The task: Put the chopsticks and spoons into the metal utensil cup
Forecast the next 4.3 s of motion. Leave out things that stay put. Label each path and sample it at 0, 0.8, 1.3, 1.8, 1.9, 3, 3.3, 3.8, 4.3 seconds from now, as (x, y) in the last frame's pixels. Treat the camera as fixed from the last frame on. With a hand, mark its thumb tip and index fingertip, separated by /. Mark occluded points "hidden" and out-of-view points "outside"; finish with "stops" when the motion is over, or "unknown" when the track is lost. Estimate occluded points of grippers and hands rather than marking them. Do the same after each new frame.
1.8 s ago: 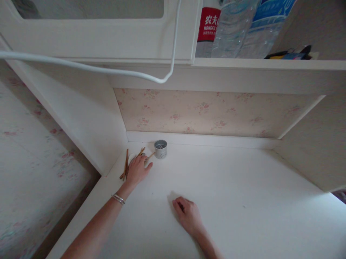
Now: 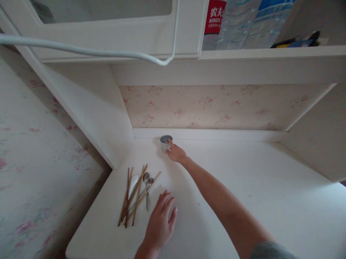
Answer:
metal utensil cup: (166, 143) (189, 170) (190, 180) (189, 180) (189, 180) (189, 180) (189, 180) (189, 179) hidden
light wooden chopstick: (144, 194) (144, 194) (144, 194) (154, 186) (156, 184) (194, 165) (192, 165) stops
left hand: (173, 209)/(175, 198) (178, 217)/(185, 209) (159, 195)/(161, 192) (148, 189)/(149, 189) (150, 185)/(151, 187) (189, 163)/(189, 164) (189, 165)/(189, 166) (194, 184)/(183, 166) unknown
right hand: (167, 150)/(169, 140) (195, 178)/(192, 175) (195, 192)/(192, 185) (207, 201)/(206, 192) (210, 201)/(208, 193) (210, 199)/(207, 194) (210, 200)/(206, 195) (211, 200)/(207, 198) (148, 197)/(145, 197)

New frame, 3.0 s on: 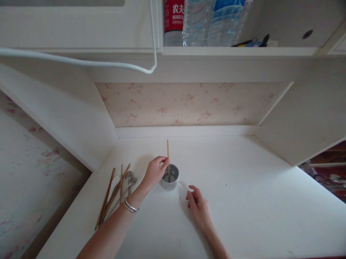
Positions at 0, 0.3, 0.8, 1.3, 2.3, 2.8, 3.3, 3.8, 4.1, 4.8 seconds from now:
light wooden chopstick: (121, 189) (121, 189) (121, 189) (121, 189) (134, 171) (180, 156) (173, 163) stops
left hand: (169, 159)/(169, 160) (169, 161)/(170, 162) (172, 180)/(164, 163) unknown
right hand: (189, 192)/(187, 188) (189, 192)/(186, 189) (189, 193)/(187, 191) (126, 197)/(123, 197) (134, 172)/(134, 161) (180, 153)/(179, 155) (173, 162)/(171, 163) (173, 163)/(170, 165) (172, 166)/(170, 163) (166, 190)/(172, 174)

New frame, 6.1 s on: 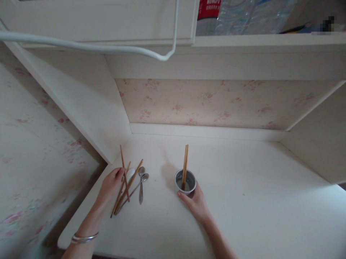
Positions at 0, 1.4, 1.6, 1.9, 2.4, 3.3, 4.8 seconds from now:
metal utensil cup: (185, 182) hidden (187, 183) (186, 182) (182, 182) (181, 186) (178, 190)
brown wooden chopstick: (125, 173) (184, 165) (185, 165) (181, 167) stops
wooden chopstick: (121, 190) (121, 190) (121, 190) (121, 190) (121, 190) (123, 182) (194, 164)
left hand: (125, 169)/(127, 173) (182, 167)/(184, 170) (183, 168)/(185, 170) (185, 179)/(183, 165) (189, 198)/(184, 172) (187, 201)/(183, 177) (184, 198)/(183, 176)

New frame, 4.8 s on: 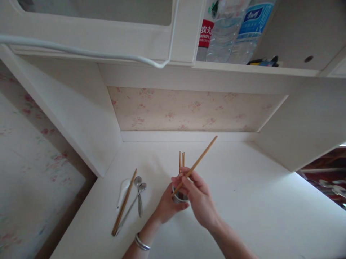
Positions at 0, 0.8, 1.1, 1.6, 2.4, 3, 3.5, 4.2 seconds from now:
metal utensil cup: (180, 194) (181, 190) (182, 190) (183, 190) (183, 188) (183, 188) stops
wooden chopstick: (195, 165) (186, 172) stops
wooden chopstick: (125, 202) (125, 202) (125, 202) (125, 202) (130, 193) (142, 175) (182, 156) (186, 170)
left hand: (187, 201)/(182, 180) (190, 204)/(183, 180) (190, 204)/(182, 180) (191, 203)/(183, 179) (129, 196)/(126, 201) (139, 178)/(138, 180) (177, 159)/(176, 159) (180, 177)/(182, 177)
right hand: (184, 176)/(180, 169) (185, 177)/(180, 179) (185, 177)/(179, 175) (182, 199)/(187, 174) (178, 200)/(184, 180) (178, 200)/(185, 179) (180, 201)/(183, 180) (180, 202)/(182, 179)

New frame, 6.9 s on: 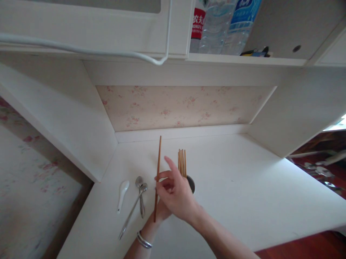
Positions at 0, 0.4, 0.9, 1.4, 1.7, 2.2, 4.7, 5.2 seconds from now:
brown wooden chopstick: (157, 178) (200, 159) (186, 169) (189, 167) stops
long metal spoon: (133, 209) (133, 209) (133, 209) (133, 209) (133, 209) (138, 200) (179, 173) (179, 173)
left hand: (185, 191)/(183, 179) (191, 202)/(183, 177) (190, 201)/(182, 176) (191, 202)/(185, 178) (189, 200)/(183, 180) (139, 198)/(139, 203) unknown
right hand: (159, 186)/(164, 157) (198, 157)/(196, 159) (187, 170)/(184, 178) (186, 186)/(186, 168) (182, 196)/(187, 172) (182, 187)/(188, 168) (146, 195)/(147, 189) (142, 194)/(139, 182)

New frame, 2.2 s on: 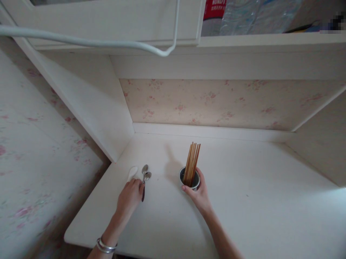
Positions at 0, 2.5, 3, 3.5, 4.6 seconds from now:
long metal spoon: (140, 186) (184, 171) stops
short metal spoon: (144, 182) (144, 182) (147, 184) (183, 173) (197, 173)
right hand: (183, 185)/(194, 168) (147, 183)/(149, 178) (145, 181)/(145, 170) (179, 171)/(185, 169) (183, 188)/(191, 173)

